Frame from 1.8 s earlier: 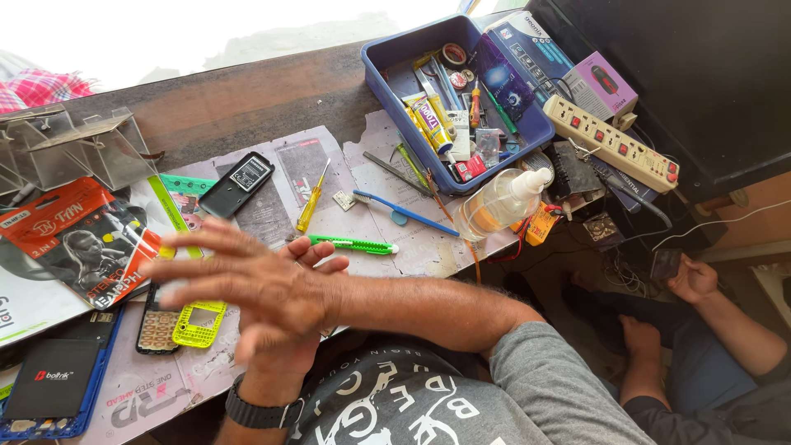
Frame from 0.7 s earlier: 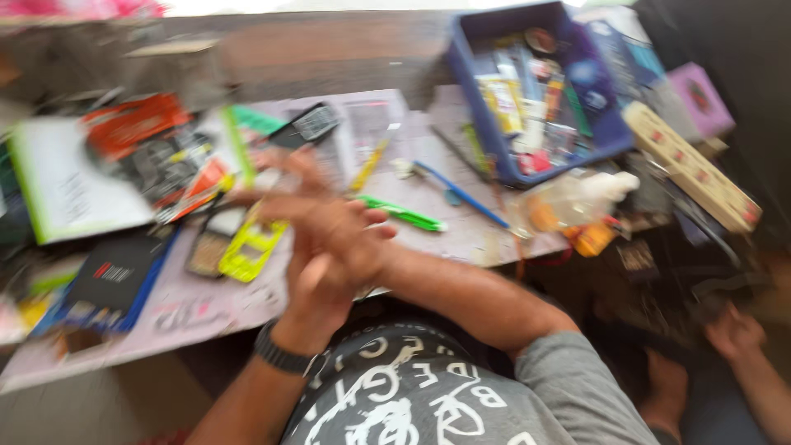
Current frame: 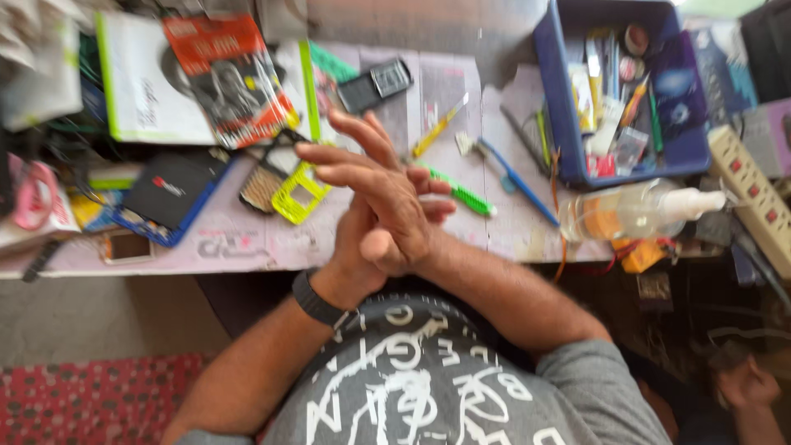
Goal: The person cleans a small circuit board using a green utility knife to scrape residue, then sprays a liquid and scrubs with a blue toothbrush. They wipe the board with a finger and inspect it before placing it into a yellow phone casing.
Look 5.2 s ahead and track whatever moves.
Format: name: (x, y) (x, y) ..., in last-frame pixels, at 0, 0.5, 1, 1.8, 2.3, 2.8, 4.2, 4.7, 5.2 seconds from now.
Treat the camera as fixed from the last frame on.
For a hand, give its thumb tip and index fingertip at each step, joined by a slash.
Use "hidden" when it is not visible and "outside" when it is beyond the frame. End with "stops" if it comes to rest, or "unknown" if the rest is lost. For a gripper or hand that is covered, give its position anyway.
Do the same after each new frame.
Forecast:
small teal phone circuit board: hidden (392, 229) (391, 223) (414, 228) (432, 212) (433, 213) (412, 221) (394, 221) (401, 223)
yellow phone casing: (303, 190) (303, 190) (303, 190) (303, 190) (331, 190) (325, 189) (325, 225) stops
small silver metal shield: (466, 142) (466, 142) (466, 142) (466, 142) (466, 142) (466, 142) (466, 142) (466, 142) (466, 182)
blue toothbrush: (518, 183) (518, 183) (518, 183) (518, 183) (518, 183) (518, 183) (518, 183) (526, 199) (529, 204)
left hand: (362, 167)/(425, 172) (356, 185)/(399, 179) (356, 185)/(385, 171) (393, 200)/(405, 164) (336, 206)/(313, 176) (328, 188)/(318, 185) (393, 222)/(383, 204) (381, 204)/(399, 199) (389, 209)/(406, 205)
right hand: (390, 213)/(341, 144) (423, 246)/(433, 218) (404, 252)/(413, 238) (428, 232)/(420, 225) (445, 214)/(433, 205) (464, 200)/(427, 199) (425, 229)/(424, 211) (469, 185)/(484, 175) (467, 187)/(475, 184)

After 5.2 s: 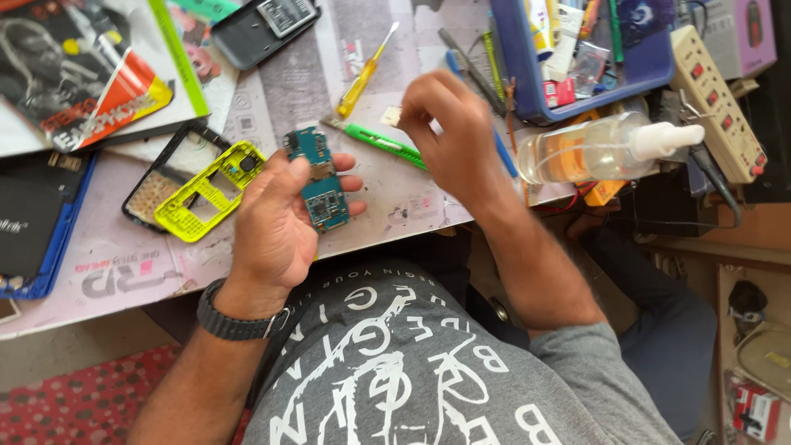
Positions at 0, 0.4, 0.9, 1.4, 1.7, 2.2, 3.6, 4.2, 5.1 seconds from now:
small teal phone circuit board: (318, 178) (322, 189) (323, 190) (327, 180) (326, 180) (323, 190) (338, 190) stops
small silver metal shield: (393, 117) (366, 189) (380, 178) (374, 190) (371, 200) (369, 195) (344, 220) (339, 222) (336, 225)
left hand: (297, 163)/(322, 151) (354, 195)/(337, 176) (302, 180)/(329, 160) (308, 179)/(330, 149) (310, 181)/(330, 154) (345, 201)/(336, 170) (328, 197)/(347, 167) (328, 236)/(351, 164) (334, 233)/(349, 163)
right hand: (399, 117)/(409, 113) (373, 193)/(375, 190) (379, 194)/(393, 160) (387, 200)/(386, 172) (386, 204)/(383, 176) (375, 202)/(374, 178) (359, 226)/(347, 201) (355, 227)/(346, 203) (356, 223)/(351, 209)

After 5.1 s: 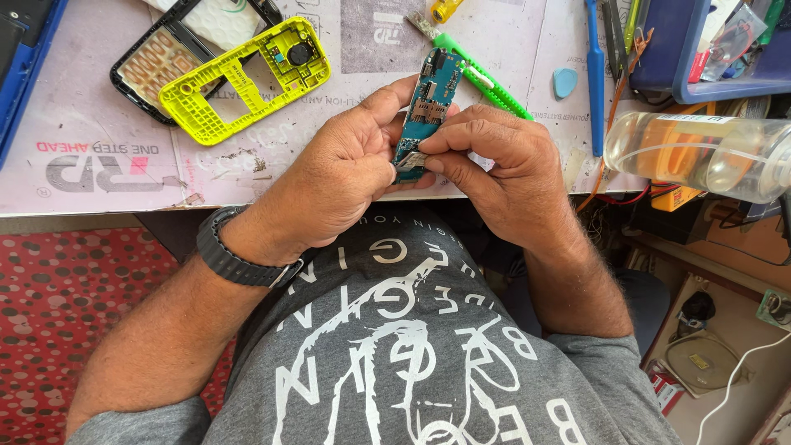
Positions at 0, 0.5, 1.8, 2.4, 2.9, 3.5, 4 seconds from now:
left hand: (400, 169)/(443, 78) (402, 159)/(442, 82) (399, 168)/(445, 85) (397, 172)/(445, 83) (391, 176)/(449, 89) (388, 173)/(443, 91) (383, 182)/(443, 88)

